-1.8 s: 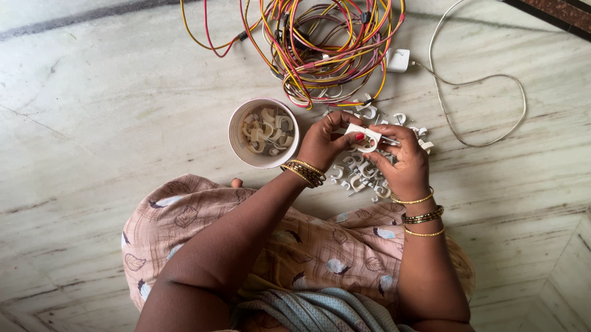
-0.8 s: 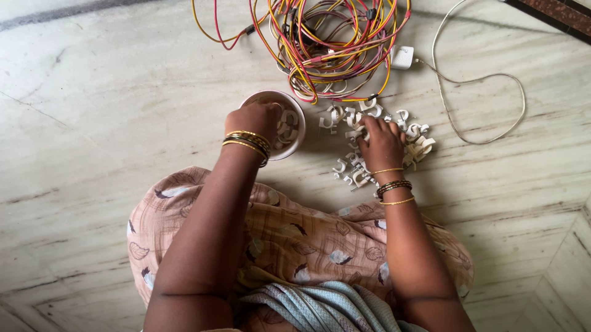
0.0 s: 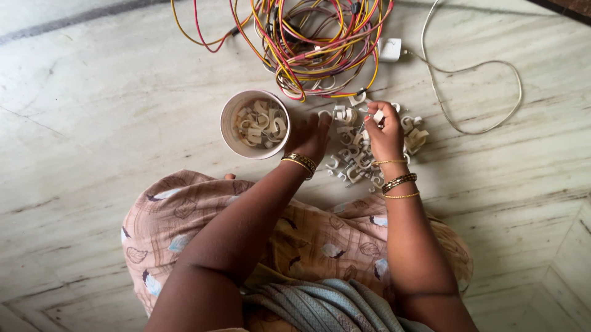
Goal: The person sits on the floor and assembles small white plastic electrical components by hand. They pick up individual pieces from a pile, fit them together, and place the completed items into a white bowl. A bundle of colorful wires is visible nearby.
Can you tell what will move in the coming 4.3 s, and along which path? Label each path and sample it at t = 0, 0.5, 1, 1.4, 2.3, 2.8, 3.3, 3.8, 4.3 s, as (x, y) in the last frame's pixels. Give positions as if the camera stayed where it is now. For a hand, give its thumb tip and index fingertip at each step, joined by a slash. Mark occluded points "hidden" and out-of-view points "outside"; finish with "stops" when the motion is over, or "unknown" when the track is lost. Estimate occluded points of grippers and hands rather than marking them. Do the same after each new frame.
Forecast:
white plastic cable clip: (378, 116) (370, 116) (369, 115) stops
white plastic cable clip: (324, 116) (337, 116) (352, 115) (349, 110) stops
left hand: (327, 134)/(329, 118) (328, 135)/(331, 128) (344, 112)/(344, 109) (346, 112)/(349, 100) (350, 111)/(353, 98) stops

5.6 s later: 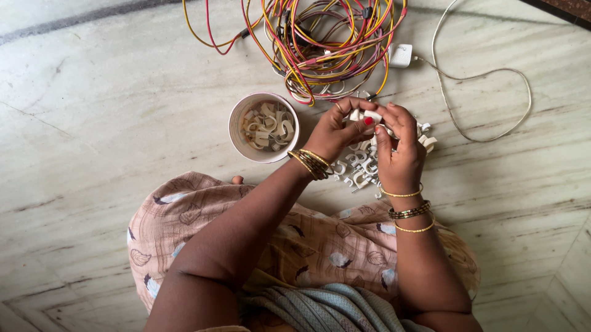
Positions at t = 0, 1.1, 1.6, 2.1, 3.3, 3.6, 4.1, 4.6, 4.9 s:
white plastic cable clip: (373, 116) (367, 116) (371, 115) (391, 122) hidden hidden hidden (373, 142) (366, 135)
left hand: (366, 121)/(370, 110) (312, 121)/(312, 103) (335, 138)/(337, 119) (331, 147)/(337, 139) (331, 146)/(337, 137) (334, 148)/(339, 132) (342, 149)/(340, 124) (337, 120)/(350, 119) (339, 118)/(357, 114)
right hand: (380, 127)/(392, 105) (377, 120)/(375, 114) (386, 119)/(389, 114) (397, 121)/(399, 110) (361, 137)/(365, 128) (351, 143)/(359, 126) (355, 133)/(362, 133) (372, 126)/(363, 119) (374, 131)/(371, 108)

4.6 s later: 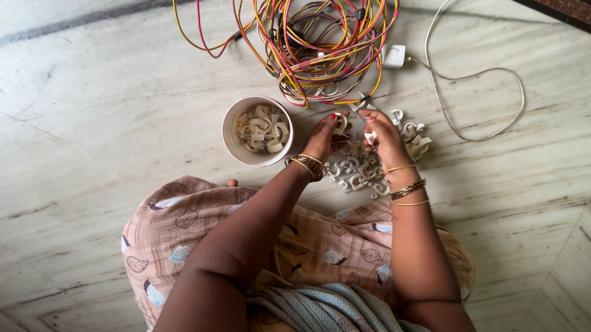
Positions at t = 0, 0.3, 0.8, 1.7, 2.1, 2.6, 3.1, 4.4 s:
white plastic cable clip: (370, 137) (363, 130) (362, 132) (367, 127) (366, 125) (367, 125) (367, 125) (316, 124)
white plastic cable clip: (341, 124) (345, 122) (337, 128) (354, 123) (353, 119) (354, 119) (354, 119) hidden
left hand: (333, 116)/(347, 115) (336, 113)/(354, 110) (350, 129)/(349, 107) (347, 128)/(351, 116) (346, 124)/(349, 111) (347, 126)/(350, 112) (350, 126)/(351, 114) (271, 117)/(275, 99)
right hand: (370, 121)/(360, 114) (371, 125)/(368, 103) (370, 126)/(365, 117) (373, 122)/(370, 114) (373, 122)/(371, 114) (374, 123)/(372, 115) (373, 122)/(372, 114) (322, 137)/(321, 115)

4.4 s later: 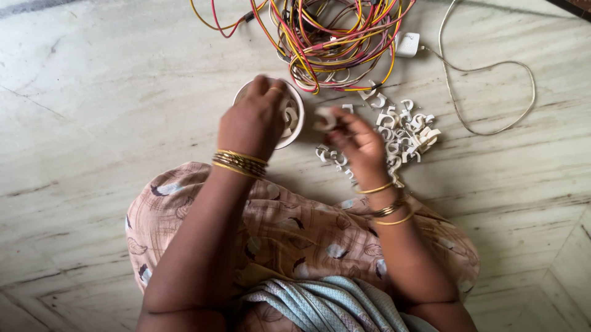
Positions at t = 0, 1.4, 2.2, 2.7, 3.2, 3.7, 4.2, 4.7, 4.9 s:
white plastic cable clip: hidden hidden (356, 130) (357, 128) (358, 126) (362, 128) (364, 130) (370, 131) (370, 130)
white plastic cable clip: hidden (356, 128) (375, 133) (371, 128) (373, 127) (374, 128) (375, 132) (383, 132) (384, 132)
left hand: (279, 110)/(285, 90) (337, 146)/(339, 132) (359, 139)/(359, 117) (363, 140)/(361, 112) (365, 136)/(357, 112) (363, 138)/(363, 113) (368, 142)/(370, 118) (366, 142)/(369, 119) (362, 140)/(368, 120)
right hand: (332, 133)/(332, 110) (357, 139)/(356, 124) (365, 137)/(370, 121) (369, 137)/(373, 117) (371, 135)/(373, 115) (373, 136)/(379, 117) (374, 139)/(379, 122) (379, 141)/(380, 122) (379, 142)/(382, 123)

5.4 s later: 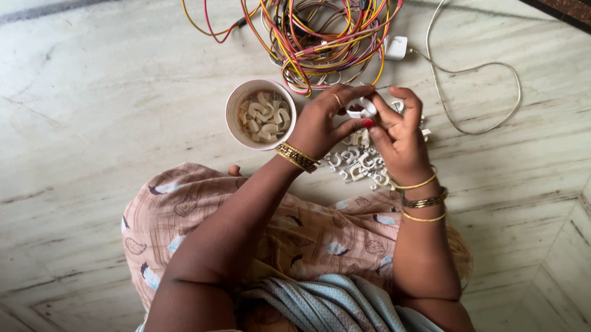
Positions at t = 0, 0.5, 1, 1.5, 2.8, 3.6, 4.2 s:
left hand: (365, 125)/(370, 90) (262, 122)/(262, 112) (266, 117)/(272, 103) (350, 143)/(351, 122) (341, 121)/(341, 121) (346, 125)/(344, 125) (346, 125)/(345, 124)
right hand: (372, 124)/(392, 89) (393, 104)/(395, 91) (343, 124)/(338, 116) (386, 121)/(382, 114) (367, 138)/(363, 121) (364, 134)/(364, 122) (364, 133)/(365, 123)

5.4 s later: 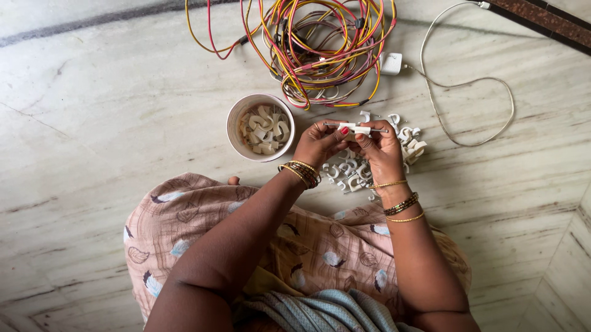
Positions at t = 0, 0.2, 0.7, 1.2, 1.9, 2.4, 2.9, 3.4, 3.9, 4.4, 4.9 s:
white cable clip with nail: (346, 127) (345, 126) (347, 128) (348, 126) (348, 124) (341, 122) (321, 134) (328, 138) stops
white cable clip with nail: (362, 130) (361, 130) (364, 129) (364, 128) (364, 125) (382, 119) (350, 146) (380, 128) (373, 135) (390, 134) (377, 136)
left hand: (341, 130)/(342, 127) (341, 130)/(343, 124) (345, 133)/(347, 124) (344, 131)/(345, 126) (342, 128)/(342, 123) (340, 126)/(339, 124) (321, 145)/(324, 128) (325, 150)/(325, 127) (329, 150)/(330, 129) (334, 150)/(335, 128) (334, 150)/(338, 129)
right hand: (360, 135)/(365, 126) (361, 137)/(363, 124) (364, 137)/(361, 125) (362, 134)/(359, 122) (362, 132)/(361, 119) (379, 125)/(382, 116) (348, 153)/(350, 140) (366, 127)/(368, 125) (364, 140)/(366, 130) (378, 135)/(382, 127) (369, 136)/(371, 132)

